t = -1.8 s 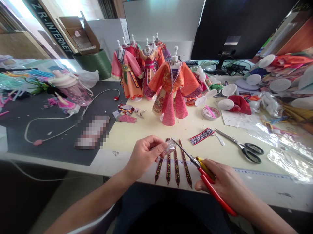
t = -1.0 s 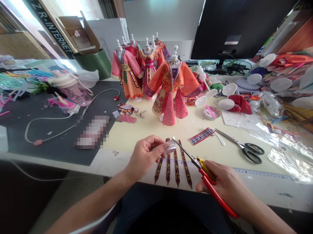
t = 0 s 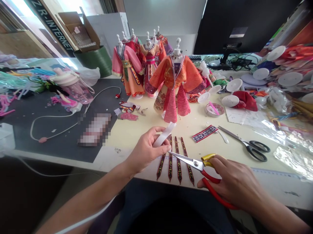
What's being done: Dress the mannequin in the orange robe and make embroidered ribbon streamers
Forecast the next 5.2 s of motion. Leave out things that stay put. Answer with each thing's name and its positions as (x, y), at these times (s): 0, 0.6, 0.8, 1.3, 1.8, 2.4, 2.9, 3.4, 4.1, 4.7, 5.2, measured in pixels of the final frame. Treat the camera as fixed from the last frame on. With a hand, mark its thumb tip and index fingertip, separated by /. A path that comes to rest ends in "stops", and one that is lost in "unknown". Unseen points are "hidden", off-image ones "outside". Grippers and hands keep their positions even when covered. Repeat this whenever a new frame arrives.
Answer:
red and yellow handled scissors: (202, 168) (214, 165) (225, 164) stops
roll of white double-sided tape: (162, 138) (154, 131) (154, 129) (155, 130) (158, 137) (160, 141) (155, 141) (169, 146) (175, 143) stops
small white tape piece: (169, 151) hidden hidden hidden (172, 145) (176, 147) hidden hidden hidden hidden hidden
left hand: (172, 146)/(169, 133) (161, 137)/(156, 125) (161, 136)/(156, 125) (163, 137)/(159, 126) (168, 143)/(162, 131) (167, 146)/(163, 133) (160, 155)/(157, 133) (175, 163)/(185, 158) (181, 157)/(190, 151) stops
right hand: (202, 174)/(210, 168) (214, 172)/(221, 165) (230, 172)/(236, 169) (226, 167)/(222, 162) (175, 148)/(175, 150) (179, 145)/(181, 152) (189, 136)/(190, 139) (186, 137)/(189, 138) (185, 136)/(186, 139) (186, 133)/(188, 136) (184, 131)/(186, 134)

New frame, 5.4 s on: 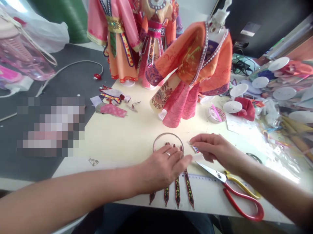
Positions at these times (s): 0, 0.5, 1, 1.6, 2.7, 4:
roll of white double-sided tape: (168, 149) (168, 140) (169, 138) (169, 137) (170, 136) (175, 142)
left hand: (177, 164)/(191, 156) (177, 153)/(190, 143) (176, 150)/(188, 141) (176, 150)/(189, 141) (177, 151)/(191, 142) (181, 159)/(193, 151)
right hand: (194, 144)/(190, 146) (199, 162)/(189, 153) (197, 155)/(191, 150) (195, 151)/(189, 148) (197, 148)/(193, 148) (199, 146)/(193, 147)

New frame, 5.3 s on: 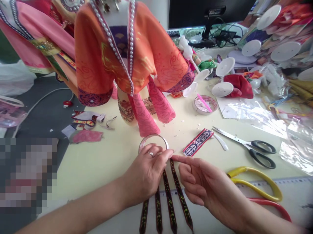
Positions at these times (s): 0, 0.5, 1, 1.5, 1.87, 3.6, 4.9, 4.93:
red and yellow handled scissors: (231, 179) (231, 179) (231, 179) (231, 179) (231, 179) (230, 189) outside outside
roll of white double-sided tape: (154, 150) (155, 152) (150, 151) (148, 150) (138, 160) (111, 219) outside outside
left hand: (163, 164)/(173, 152) (162, 168)/(175, 158) (163, 164)/(172, 152) (160, 160)/(170, 147) (151, 171)/(162, 157) (122, 205)/(124, 197) outside outside
right hand: (184, 160)/(191, 175) (184, 197)/(172, 184) (180, 175)/(174, 167) (175, 167)/(170, 159) (175, 170)/(172, 163) (260, 214)/(248, 193) outside outside

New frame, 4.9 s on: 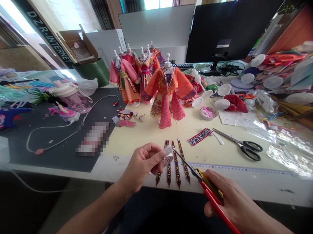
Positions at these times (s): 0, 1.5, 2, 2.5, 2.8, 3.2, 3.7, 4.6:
red and yellow handled scissors: (202, 180) (203, 182) (213, 182) (202, 169) (198, 169) stops
roll of white double-sided tape: (163, 158) (162, 158) (158, 149) (162, 154) (163, 156) (162, 158) (163, 157) (163, 155)
small white tape piece: (173, 149) (170, 167) hidden hidden hidden hidden hidden hidden
left hand: (166, 151)/(163, 157) (172, 165)/(171, 156) (166, 148)/(163, 144) (164, 145)/(162, 148) (167, 146)/(166, 150) (169, 148)/(168, 152) stops
right hand: (207, 203)/(209, 195) (207, 195)/(210, 180) (215, 202)/(214, 180) (205, 190)/(209, 179) (204, 187)/(206, 180) (203, 187)/(204, 179) (202, 189)/(207, 181) (194, 188)/(207, 181)

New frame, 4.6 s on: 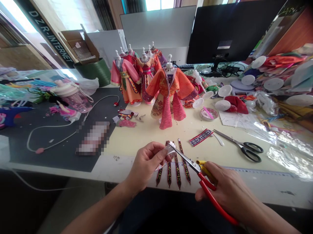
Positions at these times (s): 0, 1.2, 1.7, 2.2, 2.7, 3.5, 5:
red and yellow handled scissors: (200, 171) (202, 169) (200, 173) (199, 175) (198, 174) (199, 173) (203, 177)
roll of white double-sided tape: (164, 155) (130, 138) (130, 138) (130, 138) (130, 138) (130, 138) (137, 151)
small white tape piece: hidden hidden hidden hidden hidden (171, 154) (124, 124)
left hand: (168, 149)/(167, 153) (156, 148)/(160, 149) (169, 154)/(177, 159) (174, 161)/(178, 163) (173, 160)/(177, 162) (167, 150)/(175, 156) (137, 149)/(123, 120)
right hand: (195, 189)/(207, 182) (201, 180)/(211, 170) (200, 187)/(211, 176) (199, 187)/(209, 176) (198, 189)/(208, 176) (201, 197)/(209, 175) (205, 192)/(210, 177)

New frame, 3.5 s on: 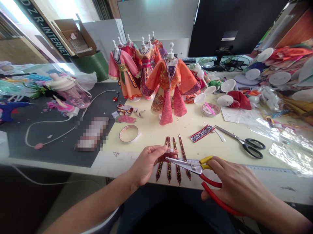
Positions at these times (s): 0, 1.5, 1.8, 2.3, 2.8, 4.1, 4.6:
red and yellow handled scissors: (201, 169) (205, 172) (204, 172) (191, 168) (200, 151) (21, 124) (31, 125)
roll of white double-sided tape: (129, 134) (136, 147) (135, 142) (144, 140) stops
small white tape piece: (171, 150) (122, 119) (129, 124) (130, 134) (156, 147) hidden hidden
left hand: (168, 146)/(175, 152) (137, 145)/(121, 114) (137, 145)/(129, 121) (154, 156)/(130, 128) (176, 181)/(154, 146) (36, 139)/outside unknown
right hand: (201, 192)/(210, 171) (205, 188)/(211, 173) (204, 189)/(210, 171) (196, 184)/(187, 186) (199, 163)/(179, 154) (209, 170)/(209, 158) (210, 169)/(208, 160)

